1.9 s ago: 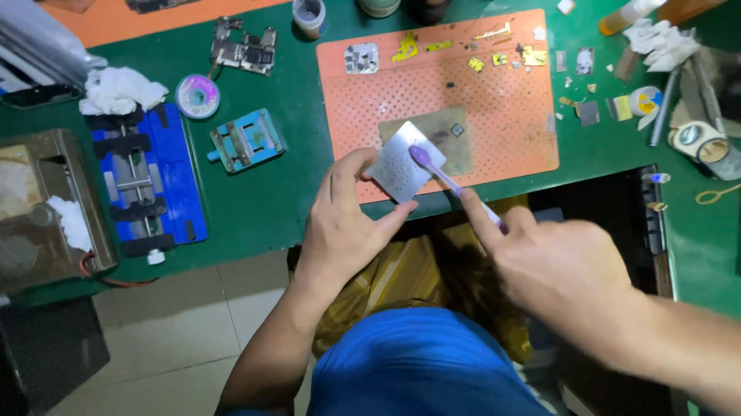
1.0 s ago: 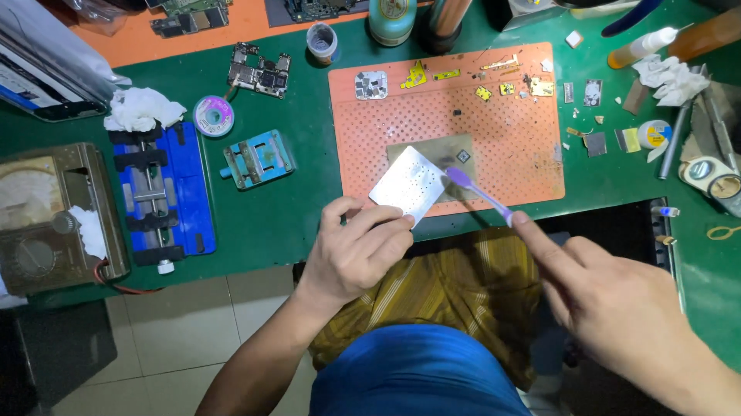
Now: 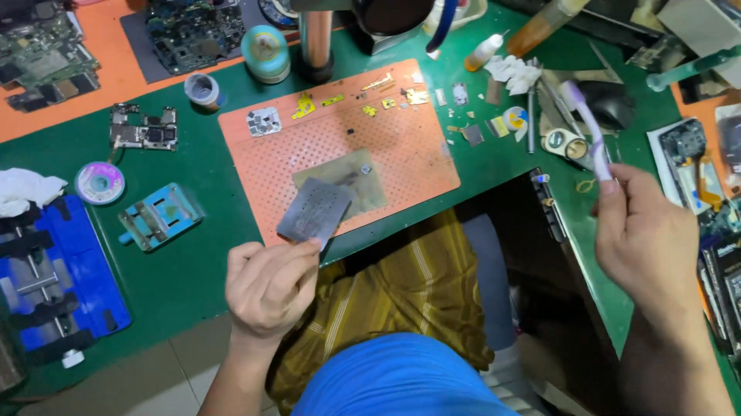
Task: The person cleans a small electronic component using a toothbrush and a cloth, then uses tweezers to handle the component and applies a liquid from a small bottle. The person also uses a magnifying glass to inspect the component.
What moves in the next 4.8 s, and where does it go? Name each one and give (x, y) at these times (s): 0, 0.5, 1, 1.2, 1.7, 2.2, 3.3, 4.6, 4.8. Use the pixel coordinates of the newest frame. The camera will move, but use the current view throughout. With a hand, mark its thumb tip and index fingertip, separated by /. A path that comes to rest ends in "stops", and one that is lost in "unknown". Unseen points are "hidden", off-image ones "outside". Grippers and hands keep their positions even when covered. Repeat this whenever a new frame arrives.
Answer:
perforated metal stencil: (314, 214) (331, 214) (301, 213) (283, 217) (305, 235) (305, 225) (311, 232) (297, 219) (308, 221)
purple and white toothbrush: (599, 156) (626, 140) (603, 134) (591, 130) (551, 119) stops
small crumpled white cloth: (514, 73) (514, 73) (505, 71) (537, 68) (303, 195) (313, 211) (345, 208) (383, 173) (376, 195)
left hand: (314, 244)/(311, 260) (327, 248)/(286, 238) (283, 241)/(212, 208) (279, 246)/(235, 212) (308, 254)/(298, 246) (303, 249)/(294, 244) (300, 257)/(278, 228) (276, 252)/(261, 242) (284, 251)/(269, 241)
right hand: (606, 188)/(606, 170) (633, 152)/(630, 142) (525, 79)/(516, 60) (524, 95)/(536, 82) (313, 230)/(297, 219) (321, 224)/(315, 220) (348, 225)/(345, 218) (388, 178)/(387, 176) (389, 200)/(393, 185)

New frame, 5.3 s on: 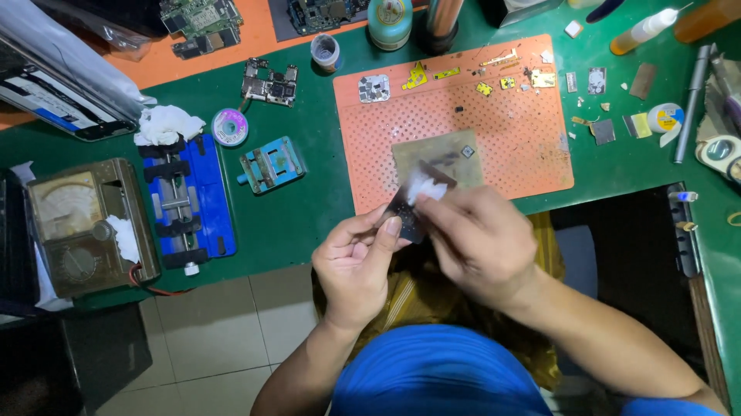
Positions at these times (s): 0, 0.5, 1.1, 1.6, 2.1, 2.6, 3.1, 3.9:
perforated metal stencil: (417, 202) (399, 199) (408, 203) (399, 227) (412, 244) (267, 168) (268, 174) (268, 174)
small crumpled white cloth: (425, 188) (486, 139) (422, 197) (501, 198) (428, 222) (494, 226) (556, 248) (732, 227)
left hand: (394, 228)/(386, 215) (371, 222)/(359, 207) (380, 227)/(372, 213) (379, 260)/(379, 259) (391, 272)/(402, 278) (246, 202)/(261, 192) (409, 197)/(411, 186) (455, 180)/(455, 172)
right hand: (429, 208)/(427, 192) (477, 149)/(481, 145) (439, 214)/(426, 200) (502, 206)/(507, 202) (442, 245)/(431, 232) (505, 238)/(498, 232) (566, 268)/(563, 253) outside

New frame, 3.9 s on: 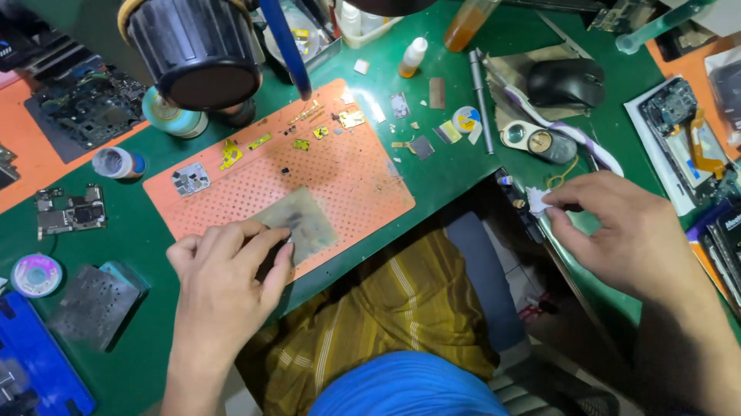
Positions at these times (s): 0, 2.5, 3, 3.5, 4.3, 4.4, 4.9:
purple and white toothbrush: hidden (592, 43) (636, 19) (542, 100) (390, 232) stops
small crumpled white cloth: (537, 200) hidden (568, 207) stops
metal tweezers: hidden (607, 218) (443, 244) (174, 288) (205, 306) (201, 306) (208, 304)
left hand: (287, 248)/(284, 241) (604, 180)/(604, 176) (647, 135)/(632, 140) (177, 325)/(170, 301) (234, 294)/(211, 287) (233, 295)/(206, 288) (244, 289)/(210, 286)
right hand: (552, 210)/(547, 202) (617, 65)/(593, 85) (663, 45)/(632, 14) (554, 128)/(531, 96) (382, 251)/(370, 224) (386, 247)/(377, 220) (388, 248)/(373, 223)

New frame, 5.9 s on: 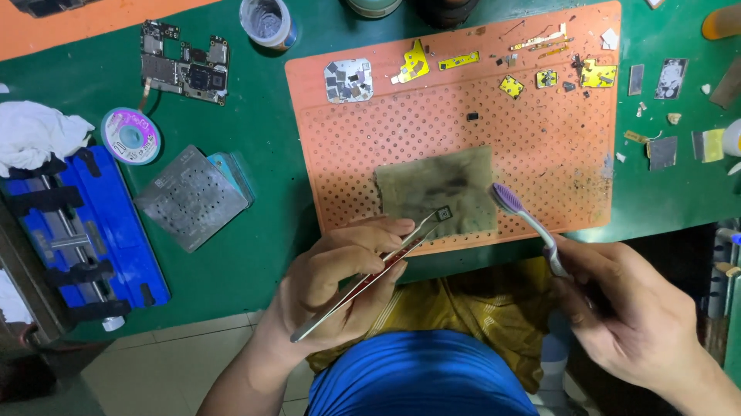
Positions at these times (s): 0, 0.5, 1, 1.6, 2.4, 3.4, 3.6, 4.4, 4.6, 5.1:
purple and white toothbrush: (555, 254) (497, 257) (495, 258) (487, 245) (479, 238) (481, 242) (554, 256) (486, 245) (501, 257) (488, 248)
metal tweezers: (365, 278) (364, 286) (359, 285) (360, 291) (361, 291) (363, 292) (366, 297) (363, 294) (368, 289) (364, 294)
left hand: (399, 271)/(374, 266) (403, 272)/(377, 279) (393, 273)/(362, 279) (396, 274)/(367, 284) (397, 274)/(365, 284) (398, 276)/(372, 284) (398, 287)/(382, 292) (401, 274)/(373, 282) (410, 272)/(374, 281) (399, 275)/(369, 287)
right hand: (564, 282)/(559, 248) (527, 325)/(502, 260) (523, 328)/(497, 260) (512, 316)/(488, 245) (518, 318)/(480, 236) (500, 321)/(483, 243) (579, 321)/(559, 259) (521, 333)/(490, 246) (532, 336)/(502, 256) (500, 334)/(487, 248)

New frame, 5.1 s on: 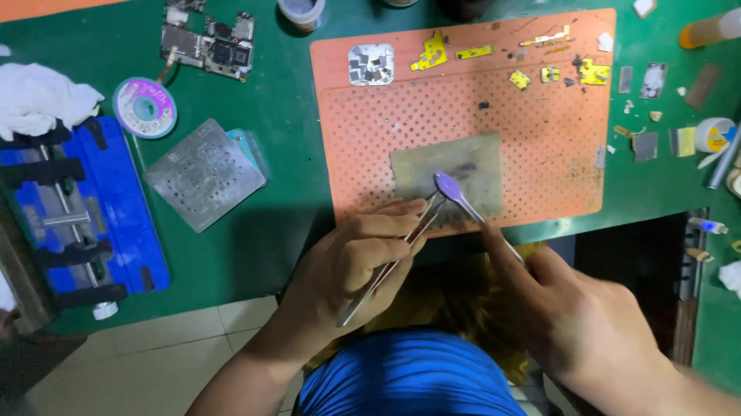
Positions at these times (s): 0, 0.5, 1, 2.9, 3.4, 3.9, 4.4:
purple and white toothbrush: (492, 231) (588, 217) (569, 233) hidden hidden hidden hidden
metal tweezers: (391, 261) (398, 270) (393, 267) (379, 231) stops
folding magnifying glass: outside outside hidden (643, 226) (496, 187) stops
left hand: (422, 246)/(400, 251) (420, 252)/(411, 262) (417, 249)/(407, 254) (416, 227)/(392, 221) stops
right hand: (503, 314)/(492, 231) (590, 269)/(590, 211) (573, 273)/(574, 228) (615, 250)/(675, 211) (496, 224)/(513, 182) (494, 222)/(512, 180) (492, 219)/(512, 177)

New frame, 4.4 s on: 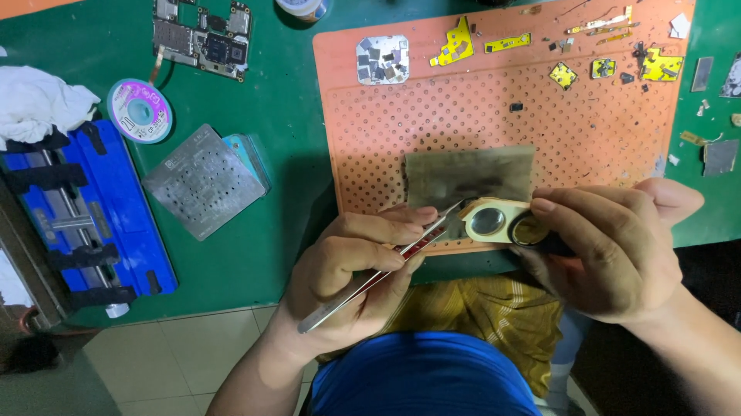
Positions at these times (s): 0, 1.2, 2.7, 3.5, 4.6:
metal tweezers: (380, 269) (374, 267) (374, 267) (378, 312) (287, 336)
folding magnifying glass: (518, 223) (515, 224) (525, 239) outside outside
left hand: (418, 265)/(391, 261) (418, 260)/(389, 253) (415, 261)/(387, 250) (417, 306)/(387, 291) (320, 326)/(272, 294)
right hand: (516, 246)/(542, 201) (517, 249)/(541, 206) (528, 269)/(554, 220) outside (436, 250)/(435, 255)

